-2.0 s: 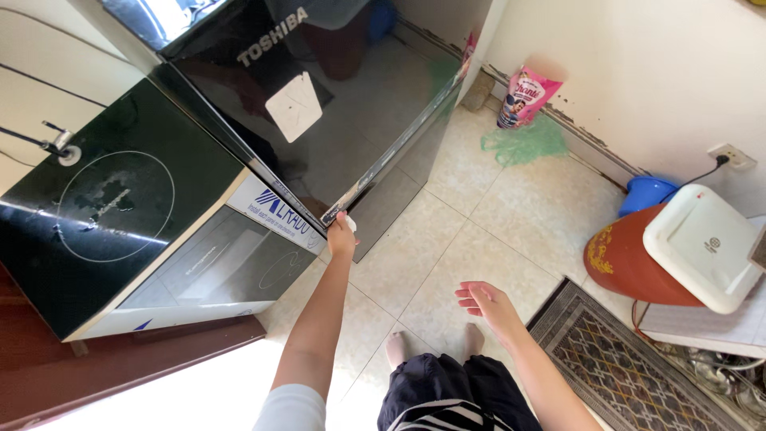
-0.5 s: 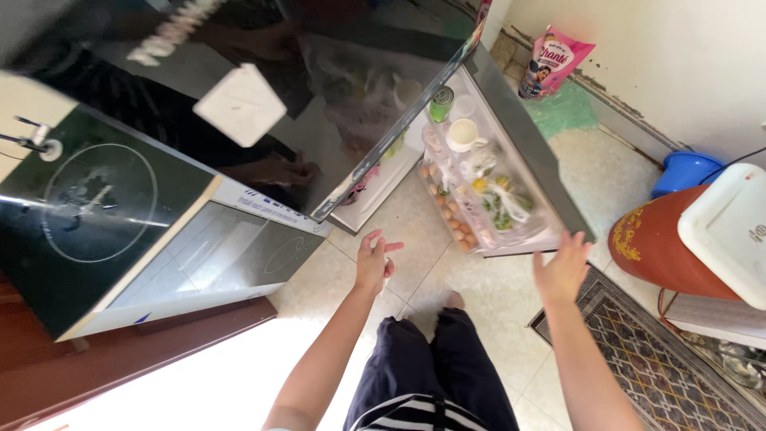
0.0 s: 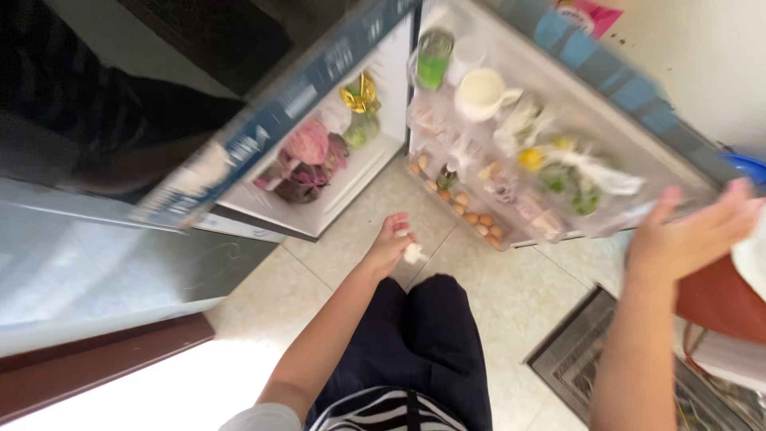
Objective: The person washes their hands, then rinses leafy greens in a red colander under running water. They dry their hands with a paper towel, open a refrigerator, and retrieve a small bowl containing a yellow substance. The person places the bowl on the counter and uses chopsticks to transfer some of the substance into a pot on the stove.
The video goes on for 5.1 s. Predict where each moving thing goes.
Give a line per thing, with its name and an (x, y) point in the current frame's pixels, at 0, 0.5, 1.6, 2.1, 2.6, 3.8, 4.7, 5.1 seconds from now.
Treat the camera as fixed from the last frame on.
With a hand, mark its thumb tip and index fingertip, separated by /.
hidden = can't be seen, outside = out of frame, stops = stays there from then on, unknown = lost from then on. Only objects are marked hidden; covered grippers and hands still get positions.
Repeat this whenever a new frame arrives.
lower refrigerator door: (539, 156) (522, 168) (456, 156) stops
crumpled white paper towel: (413, 253) (413, 211) (381, 231) (374, 230) (375, 226) (376, 224) hidden hidden
white bowl with orange-yellow contents: hidden (258, 129) (258, 129) (258, 129) (258, 129) hidden (377, 208) (385, 216)
left hand: (409, 241)/(406, 218) (408, 208)/(415, 207) (379, 236)/(378, 230) (367, 229)/(377, 225) (369, 219)/(380, 226) (251, 120)/(254, 115) (365, 213)/(368, 189) (372, 220)/(375, 200)
right hand: (670, 195)/(736, 186) (569, 205)/(595, 193) (381, 233)/(382, 226) (374, 230)/(371, 231) (371, 231)/(368, 239) (376, 223)/(372, 228) (416, 209)/(403, 202) (421, 215)/(408, 211)

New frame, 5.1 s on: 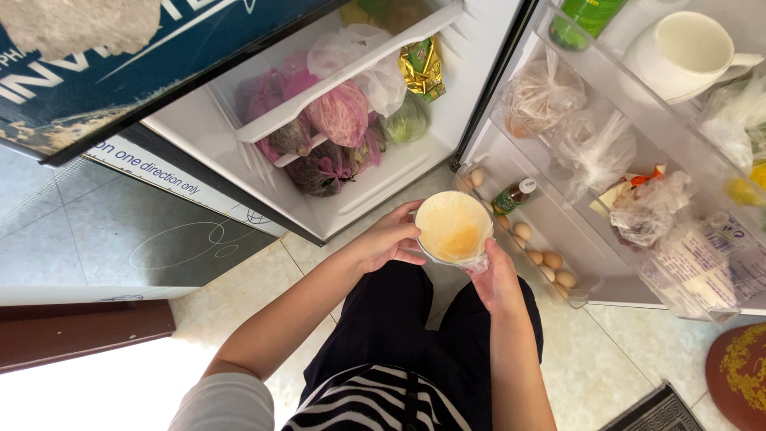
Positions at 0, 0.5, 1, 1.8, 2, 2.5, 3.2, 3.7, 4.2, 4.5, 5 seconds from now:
lower refrigerator door: (634, 156) (634, 156) (634, 156) (634, 156) (634, 156) (634, 156) (634, 156) (634, 156) (634, 156) (634, 156) (733, 116)
crumpled white paper towel: hidden hidden (484, 252) (481, 262) (476, 260) (469, 261) (459, 263) (472, 242) hidden hidden hidden
white bowl with orange-yellow contents: (454, 227) (454, 233) (416, 99) (403, 26) (400, 9) stops
small bowl of pale yellow fat: hidden hidden hidden hidden hidden hidden hidden (379, 154) (649, 314) outside hidden
left hand: (420, 231)/(427, 203) (420, 235)/(430, 212) (390, 118)/(387, 99) (353, 22)/(355, 25) (288, 29)/(291, 29) (231, 40)/(234, 35) (241, 44)/(242, 36) (360, 166)/(366, 153) (565, 293)/(568, 258) outside outside
right hand: (492, 239)/(469, 230) (492, 246)/(476, 239) (498, 233)/(477, 226) (493, 244)/(476, 240) (487, 243)/(469, 239) (480, 244)/(464, 239) (468, 244)/(453, 242) (462, 233)/(456, 210) (616, 335)/(601, 315) outside unknown

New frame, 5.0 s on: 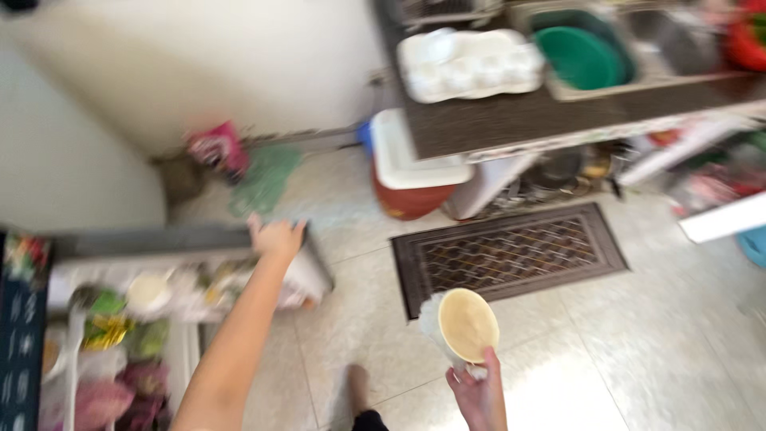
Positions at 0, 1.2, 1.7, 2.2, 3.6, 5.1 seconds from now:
small bowl of pale yellow fat: (468, 326) outside outside outside outside outside
clear plastic wrap: (431, 321) outside outside outside outside outside
left hand: (303, 222)/(288, 228) outside outside outside outside outside
right hand: (493, 348)/(477, 342) outside outside outside outside outside

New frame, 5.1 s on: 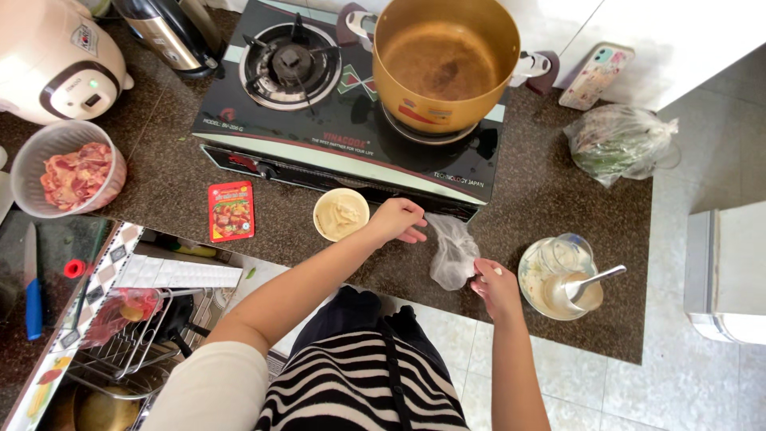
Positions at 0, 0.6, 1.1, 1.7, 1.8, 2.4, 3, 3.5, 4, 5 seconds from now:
crumpled white paper towel: (498, 271) (408, 233) (165, 356) outside outside hidden hidden hidden hidden hidden
clear plastic wrap: (452, 251) (475, 252) stops
left hand: (420, 212)/(422, 213) (285, 248)/(293, 244) (112, 406)/(126, 395) outside outside outside outside outside outside unknown
right hand: (480, 260)/(475, 261) (404, 244)/(409, 231) (164, 357)/(171, 351) outside outside outside outside outside outside outside

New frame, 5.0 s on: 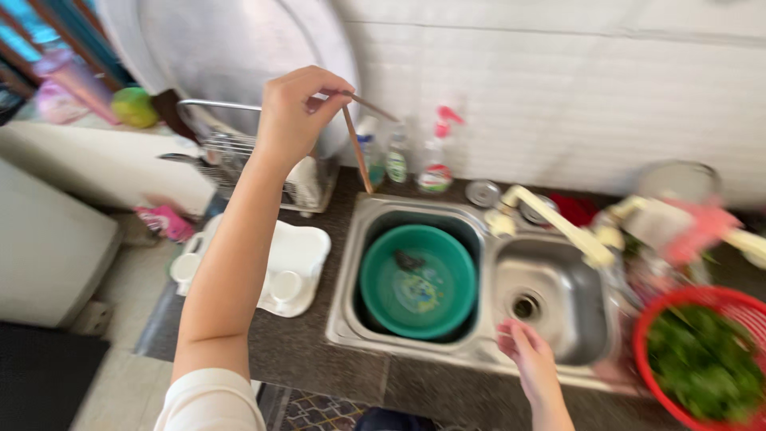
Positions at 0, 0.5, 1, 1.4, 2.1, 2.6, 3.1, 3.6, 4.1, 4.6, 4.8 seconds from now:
pair of wooden chopsticks: (361, 129) outside outside outside outside outside outside outside hidden hidden hidden
left hand: (347, 98)/(349, 88) outside outside outside outside outside outside outside outside outside outside
right hand: (519, 328)/(506, 323) outside outside outside outside outside outside outside unknown

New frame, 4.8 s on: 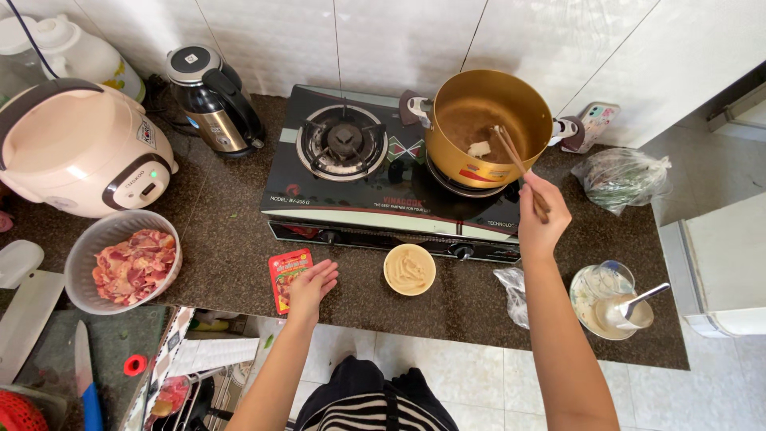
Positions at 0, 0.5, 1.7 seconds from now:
pair of wooden chopsticks: (519, 168) (555, 167) (526, 145)
left hand: (323, 274)/(328, 263) (343, 272)/(351, 262) (469, 260)/(460, 257)
right hand: (527, 188)/(529, 179) (581, 179)/(577, 173) (527, 164)/(529, 153)

